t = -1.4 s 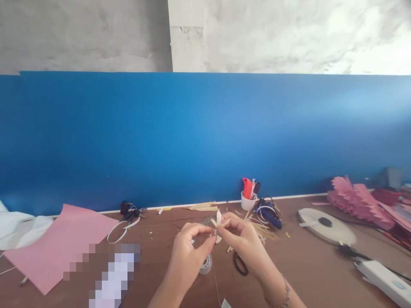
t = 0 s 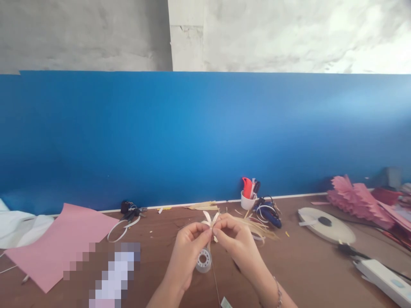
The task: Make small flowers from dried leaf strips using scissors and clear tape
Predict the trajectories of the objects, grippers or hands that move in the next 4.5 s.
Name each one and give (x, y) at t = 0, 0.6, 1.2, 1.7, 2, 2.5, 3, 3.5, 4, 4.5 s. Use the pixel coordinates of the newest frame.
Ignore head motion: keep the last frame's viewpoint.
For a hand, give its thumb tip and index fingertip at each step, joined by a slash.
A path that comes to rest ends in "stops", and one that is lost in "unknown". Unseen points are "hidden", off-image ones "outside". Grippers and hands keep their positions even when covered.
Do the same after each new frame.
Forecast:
left hand: (214, 229)/(211, 237) (214, 231)/(214, 239) (206, 233)/(210, 236) stops

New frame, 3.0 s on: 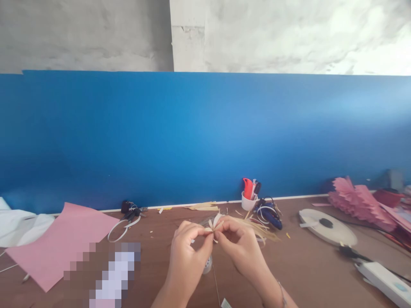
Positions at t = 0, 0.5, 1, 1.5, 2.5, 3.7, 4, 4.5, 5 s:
small dried leaf flower: (213, 227) (214, 227) (213, 228) (213, 226) (213, 227) (213, 223) (205, 218) (209, 224) (210, 223)
left hand: (208, 234)/(213, 239) (207, 235)/(212, 239) (208, 234)/(211, 242) (207, 235)/(212, 242) (211, 230)/(212, 243) (211, 227)/(212, 241) (207, 223)/(209, 227) (210, 230)/(210, 234) (209, 228)/(208, 235)
right hand: (214, 232)/(216, 241) (215, 234)/(217, 241) (214, 233)/(218, 242) (214, 233)/(214, 240) (213, 232)/(221, 242) (218, 225)/(218, 229) (223, 223)/(220, 210) (224, 230)/(220, 214) (226, 230)/(220, 229)

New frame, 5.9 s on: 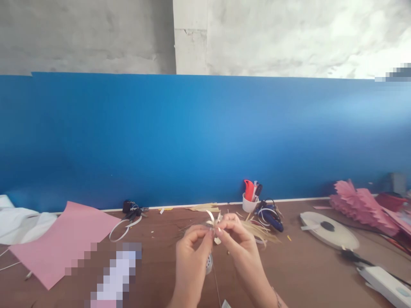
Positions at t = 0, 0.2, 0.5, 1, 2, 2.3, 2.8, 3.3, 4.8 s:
small dried leaf flower: (213, 222) (213, 223) (212, 222) (211, 221) (217, 223) (217, 223) (216, 222) (217, 222) (218, 239)
left hand: (214, 231)/(218, 236) (214, 232)/(218, 239) (213, 227)/(219, 234) (211, 227)/(213, 243) (219, 231)/(220, 236) (221, 231)/(222, 235) (221, 233)/(224, 234) (223, 235)/(225, 235) (211, 235)/(217, 241)
right hand: (218, 228)/(218, 233) (218, 227)/(218, 232) (225, 226)/(226, 232) (225, 233)/(227, 238) (221, 229)/(220, 235) (221, 228)/(222, 235) (222, 227)/(223, 234) (223, 226)/(223, 234) (230, 219)/(229, 248)

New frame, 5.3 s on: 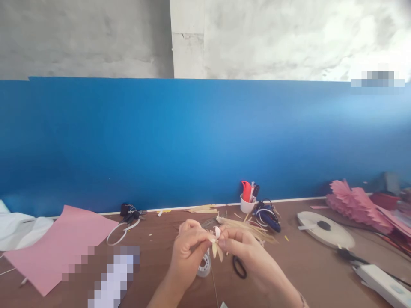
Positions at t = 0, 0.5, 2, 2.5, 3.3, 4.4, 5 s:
small dried leaf flower: (216, 241) (215, 241) (210, 236) (217, 236) (215, 237) (186, 214) (187, 214)
left hand: (212, 240)/(217, 244) (215, 243)/(215, 249) (213, 240)/(213, 242) (216, 240)/(218, 250) (209, 243)/(216, 246) (191, 217)/(192, 218) (192, 218)/(193, 220)
right hand: (217, 239)/(223, 253) (218, 241)/(219, 251) (218, 238)/(219, 244) (229, 236)/(222, 241) (227, 236)/(221, 243) (218, 249)/(215, 251) (217, 249)/(214, 254)

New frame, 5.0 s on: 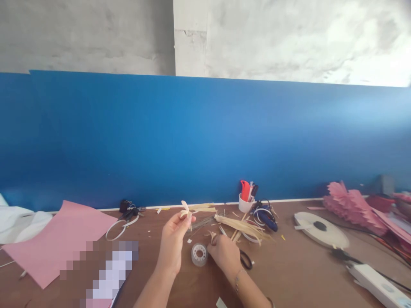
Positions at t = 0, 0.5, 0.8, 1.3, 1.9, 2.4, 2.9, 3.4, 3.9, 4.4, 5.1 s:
small dried leaf flower: (186, 211) (197, 219) (197, 220) (193, 218) (204, 225) (207, 226) (212, 228) stops
clear tape roll: (200, 254) (204, 242) (204, 243) (205, 248) (210, 256) (218, 269) stops
left hand: (191, 215)/(192, 217) (203, 224)/(201, 226) (201, 225)/(199, 226) (198, 222)/(198, 225) (203, 225)/(205, 232) (203, 228)/(206, 231) (207, 232)/(211, 236) (211, 235)/(212, 236) (211, 235)/(212, 235) (203, 240)/(210, 240) (204, 238)/(210, 242)
right hand: (214, 246)/(211, 252) (211, 228)/(215, 237) (209, 226)/(211, 236) (206, 228)/(212, 238) (215, 242)/(219, 250) (227, 229)/(229, 242) (221, 233)/(217, 241) (222, 233)/(222, 244) (221, 233)/(221, 242) (219, 236)/(216, 246) (219, 238)/(216, 247)

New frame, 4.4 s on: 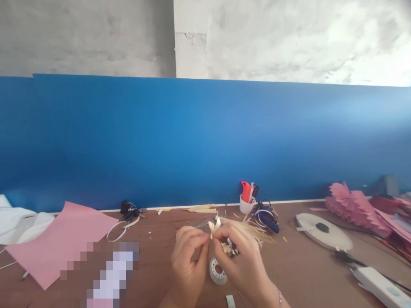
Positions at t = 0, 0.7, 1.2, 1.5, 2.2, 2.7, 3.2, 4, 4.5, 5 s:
small dried leaf flower: (213, 229) (213, 229) (208, 224) (213, 226) (208, 228) (206, 233) (212, 240) (214, 233) (197, 224) (206, 232)
left hand: (204, 241)/(210, 241) (205, 239)/(210, 243) (203, 236)/(205, 239) (206, 239)/(209, 238) (208, 232)/(207, 233) (208, 234)/(205, 240) (214, 243)/(214, 244) (209, 239)/(213, 238) (203, 229)/(199, 230) (212, 235)/(205, 232)
right hand: (220, 237)/(217, 247) (220, 239)/(216, 248) (217, 239)/(216, 239) (217, 239)/(212, 244) (220, 220)/(217, 229) (216, 235)/(220, 240) (216, 239)/(220, 242) (215, 234)/(224, 237) (216, 226)/(222, 235) (211, 231)/(212, 241)

